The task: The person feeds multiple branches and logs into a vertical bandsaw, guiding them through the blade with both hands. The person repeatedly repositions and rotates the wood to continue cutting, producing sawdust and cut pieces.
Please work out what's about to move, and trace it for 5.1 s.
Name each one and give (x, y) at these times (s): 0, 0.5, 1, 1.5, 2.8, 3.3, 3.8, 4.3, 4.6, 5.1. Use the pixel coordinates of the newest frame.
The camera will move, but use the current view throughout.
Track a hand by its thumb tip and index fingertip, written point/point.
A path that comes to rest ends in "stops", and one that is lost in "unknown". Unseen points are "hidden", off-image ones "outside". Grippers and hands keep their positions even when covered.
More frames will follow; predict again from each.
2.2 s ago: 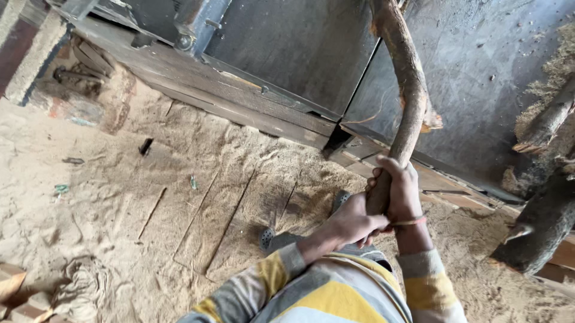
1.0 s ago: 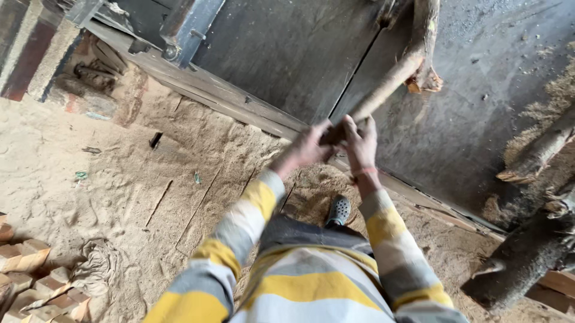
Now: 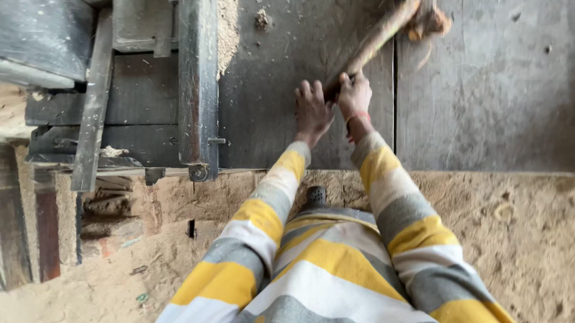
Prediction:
crooked branch with broken stub: (395, 22) outside (331, 19) (331, 19) (331, 19) hidden hidden hidden hidden hidden
straight brown branch with peeling bark: hidden hidden outside (524, 64) (386, 77) (424, 74) (468, 25) (468, 17) hidden hidden
slender pale branch: hidden hidden outside outside outside outside outside outside outside (573, 82)
left hand: (331, 101)/(319, 89) (313, 31)/(286, 25) (364, 130)/(347, 112) (414, 159)/(399, 141) (381, 137)/(370, 109) (454, 179)/(430, 123) (454, 96)/(443, 55) (477, 42)/(460, 24) (527, 121)/(514, 94) (484, 187)/(479, 137)
right hand: (343, 74)/(345, 78) (438, 121)/(433, 119) (573, 77)/outside (472, 122)/(465, 112) (375, 141)/(395, 114) (440, 152)/(456, 130) (452, 61)/(476, 54) outside outside (501, 157)/(518, 137)

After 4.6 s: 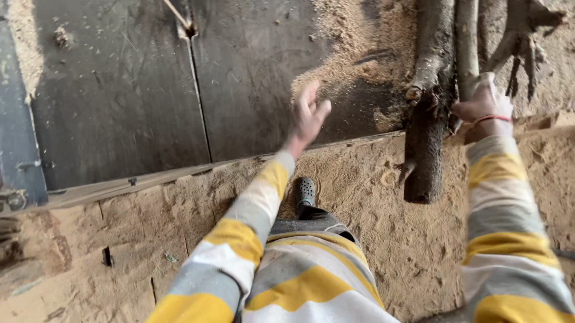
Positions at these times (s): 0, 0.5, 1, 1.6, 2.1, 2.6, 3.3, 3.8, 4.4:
slender pale branch: (467, 40) (333, 64) (182, 122) (161, 92) hidden hidden hidden hidden hidden
dark rough log with knotty stub: (431, 76) (431, 76) (431, 76) (431, 76) (431, 76) (414, 83) (304, 114) (277, 165) (261, 188)
curved dark branch with forked twigs: (517, 36) (517, 36) (517, 36) (517, 36) (517, 36) (517, 36) (517, 36) (517, 36) (326, 232)
left hand: (327, 101)/(317, 79) (296, 169)/(284, 125) (204, 220)/(174, 189) (172, 157)/(151, 133) (195, 125)/(195, 117) (300, 167)/(303, 164) (250, 174)/(263, 149) (256, 250)/(248, 222) (218, 249)/(242, 240)
right hand: (465, 110)/(490, 84) (314, 137)/(326, 116) (187, 188)/(212, 151) (164, 128)/(183, 99) (320, 120)/(314, 128) (394, 140)/(435, 140) (288, 163)/(284, 158) (253, 226)/(265, 222) (323, 206)/(313, 206)

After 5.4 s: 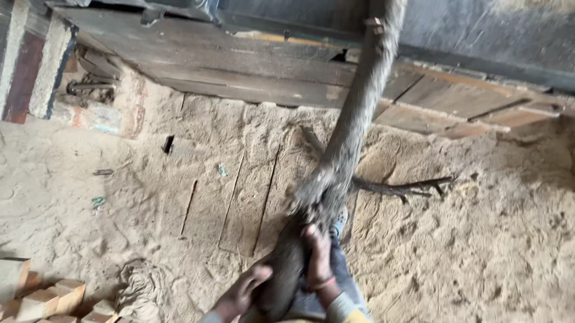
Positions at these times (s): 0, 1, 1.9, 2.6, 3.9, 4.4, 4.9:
dark rough log with knotty stub: (341, 157) (438, 54) outside outside hidden hidden hidden
curved dark branch with forked twigs: (361, 183) (361, 183) (361, 183) (361, 183) (361, 183) (361, 183) (441, 260)
left hand: (260, 273)/(273, 263) (443, 172)/(432, 161) (367, 89)/(337, 78) (330, 62)/(308, 24) (398, 197)/(403, 186) (393, 242)/(400, 235) (335, 230)/(359, 206)
right hand: (313, 229)/(305, 220) (413, 127)/(444, 90) (367, 37)/(395, 27) (313, 40)/(358, 26) (391, 230)/(384, 223) (378, 230)/(374, 236) (381, 246)/(373, 248)

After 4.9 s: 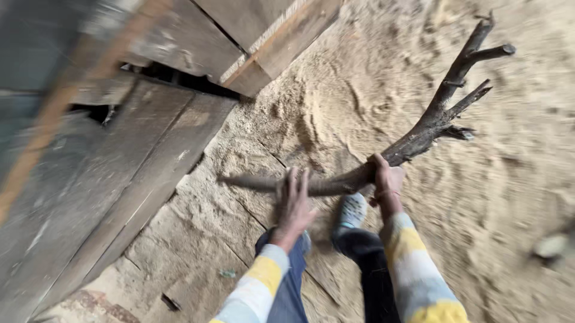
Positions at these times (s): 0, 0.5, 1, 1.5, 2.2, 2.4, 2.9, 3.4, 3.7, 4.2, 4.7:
curved dark branch with forked twigs: (386, 160) (328, 136) (74, 154) (39, 174) outside (16, 84) (3, 38) outside outside hidden hidden
left hand: (317, 210)/(306, 170) (283, 297)/(278, 282) (150, 180)/(173, 171) (118, 216)/(112, 193) (103, 132)/(102, 123) (131, 111)/(118, 105) (163, 65)/(114, 63) (118, 57)/(137, 60) (141, 64)/(147, 52) outside outside
right hand: (375, 157)/(375, 164) (328, 235)/(329, 176) (171, 273)/(180, 208) (137, 260)/(135, 210) (110, 153)/(87, 113) (140, 129)/(101, 86) (123, 77)/(68, 41) (68, 21)/(71, 16) (129, 77)/(110, 18) unknown

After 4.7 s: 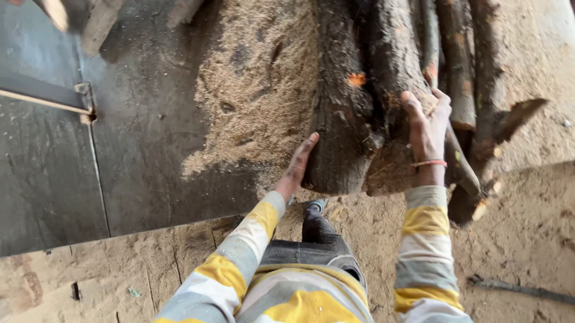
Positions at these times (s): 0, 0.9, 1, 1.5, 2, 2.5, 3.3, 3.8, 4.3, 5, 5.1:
large dark forked log: (368, 85) (347, 73) (335, 75) (291, 97) (312, 115) (341, 129) (323, 138) (250, 170) (252, 166) (182, 212) (174, 230)
left hand: (314, 137)/(318, 135) (297, 136)/(297, 141) (289, 136)/(274, 142) (242, 199)/(251, 197) (262, 214)/(283, 213) (305, 226)/(329, 227) (267, 219)/(296, 226) (171, 244)/(197, 250) (216, 275)/(249, 276) outside outside
right hand: (408, 96)/(435, 89) (427, 87)/(412, 74) (423, 89)/(405, 95) (354, 148)/(353, 131) (375, 176)/(373, 148) (406, 182)/(403, 155) (378, 165)/(369, 166) (271, 247)/(285, 221) (313, 223)/(303, 217) (256, 260)/(247, 252) (251, 269)/(243, 262)

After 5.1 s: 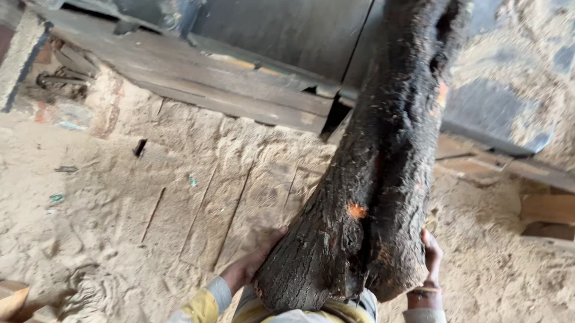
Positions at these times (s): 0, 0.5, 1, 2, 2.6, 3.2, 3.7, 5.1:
large dark forked log: (388, 153) (359, 145) (375, 124) (369, 137) (384, 89) (374, 98) (375, 79) (386, 17)
left hand: (282, 229)/(294, 238) (259, 225)/(271, 229) (274, 196)/(278, 195) (265, 211)/(278, 188) (266, 172)/(278, 151) (283, 143)/(288, 126) (256, 162)/(274, 139) (286, 60)/(302, 47)
right hand: (426, 234)/(408, 223) (395, 216)/(389, 220) (413, 191)/(398, 183) (416, 192)/(421, 165) (437, 145)/(439, 119) (432, 114)/(463, 100) (415, 134)/(442, 119) (477, 36)/(484, 18)

